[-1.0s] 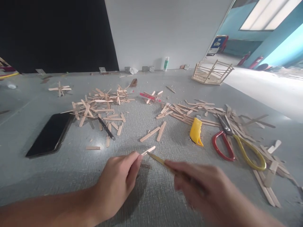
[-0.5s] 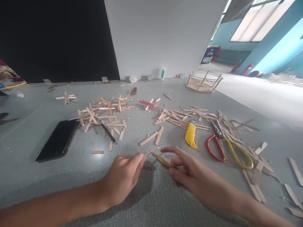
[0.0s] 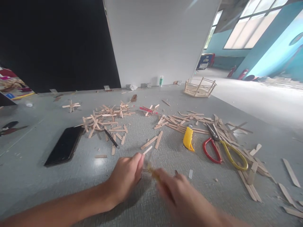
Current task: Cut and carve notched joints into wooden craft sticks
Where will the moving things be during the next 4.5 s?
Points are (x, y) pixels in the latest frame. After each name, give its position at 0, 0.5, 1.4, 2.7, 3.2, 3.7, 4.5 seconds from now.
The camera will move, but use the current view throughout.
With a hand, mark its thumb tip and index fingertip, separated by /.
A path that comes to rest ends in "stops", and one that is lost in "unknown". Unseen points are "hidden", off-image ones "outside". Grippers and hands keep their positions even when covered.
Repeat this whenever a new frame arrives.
marked wooden craft stick: (144, 153) (156, 159) (174, 166) hidden hidden (165, 189) (163, 183)
slim metal craft knife: (159, 178) (176, 157) (179, 166) hidden hidden (200, 174) (190, 173)
left hand: (141, 155)/(137, 168) (145, 168)/(154, 161) (152, 195)/(167, 177) unknown
right hand: (158, 190)/(155, 194) (172, 155)/(170, 160) (163, 176)/(163, 179) unknown

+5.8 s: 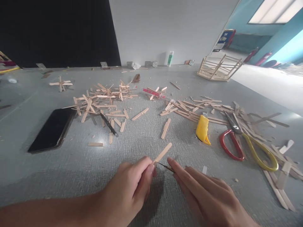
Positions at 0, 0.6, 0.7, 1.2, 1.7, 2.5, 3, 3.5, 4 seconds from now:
slim metal craft knife: (172, 171) (170, 173) (169, 173) (169, 174) (163, 161) (160, 160) (164, 145) (161, 154) (159, 162)
left hand: (153, 166)/(146, 187) (154, 169)/(147, 190) (154, 169)/(146, 190) (154, 169)/(146, 190) (155, 164)/(146, 187) (154, 164)/(146, 182) (155, 164)/(148, 181) (153, 162)/(150, 179) (152, 159)/(146, 180)
right hand: (187, 184)/(174, 161) (190, 198)/(177, 167) (189, 197)/(173, 168) (186, 192)/(169, 167) (178, 163)/(190, 177) (178, 161)/(190, 170) (160, 152)/(172, 150) unknown

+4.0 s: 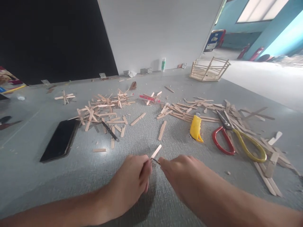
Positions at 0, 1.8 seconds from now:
marked wooden craft stick: (153, 156) (149, 149)
left hand: (150, 160)/(146, 179) (151, 156)/(145, 168)

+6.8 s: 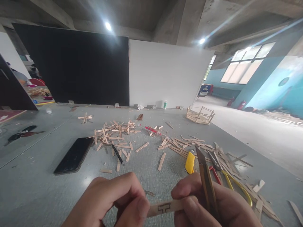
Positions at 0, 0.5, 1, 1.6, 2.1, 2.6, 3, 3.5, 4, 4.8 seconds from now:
marked wooden craft stick: hidden hidden (159, 189) (158, 205) (155, 207) stops
slim metal craft knife: hidden hidden (178, 163) (199, 205) outside (198, 226) (189, 208) (185, 197) (186, 198) (195, 217)

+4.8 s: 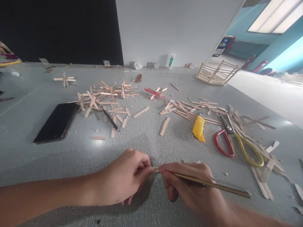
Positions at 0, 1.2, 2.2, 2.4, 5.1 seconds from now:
marked wooden craft stick: (156, 170) (155, 167) (152, 156) (152, 163) (149, 165)
slim metal craft knife: (206, 183) (204, 177) (208, 144) stops
left hand: (154, 167)/(145, 182) (155, 165)/(147, 182) (151, 153)/(144, 167) (149, 165)/(144, 168) (169, 202)/(166, 194)
right hand: (164, 170)/(158, 181) (163, 163)/(163, 178) (186, 145)/(171, 134) (198, 131)/(198, 120) (184, 116)/(177, 129)

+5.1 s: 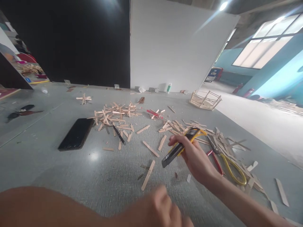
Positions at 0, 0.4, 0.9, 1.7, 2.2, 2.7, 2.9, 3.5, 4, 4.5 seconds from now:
marked wooden craft stick: (148, 175) (149, 173) (154, 178) (153, 181) (152, 182) (152, 181) (152, 181) (153, 184) stops
large yellow utility knife: (182, 145) (194, 158) (196, 177) (190, 186) (190, 189) (188, 183) (190, 189) (191, 192) (192, 196) (192, 192)
left hand: (164, 208)/(162, 203) (147, 186)/(157, 169) (150, 193)/(162, 174) (154, 197)/(161, 174) (155, 202)/(163, 178) (154, 200)/(165, 177) (154, 197)/(164, 179) (157, 203)/(160, 183) (157, 201)/(160, 184) (157, 203)/(164, 182)
right hand: (174, 136)/(170, 145) (178, 153)/(175, 161) (170, 176)/(167, 177) (160, 177)/(158, 181) (156, 176)/(159, 184) (156, 175)/(159, 184) (156, 177)/(158, 184) (155, 177)/(162, 190) (156, 181)/(162, 191) (156, 177)/(163, 190)

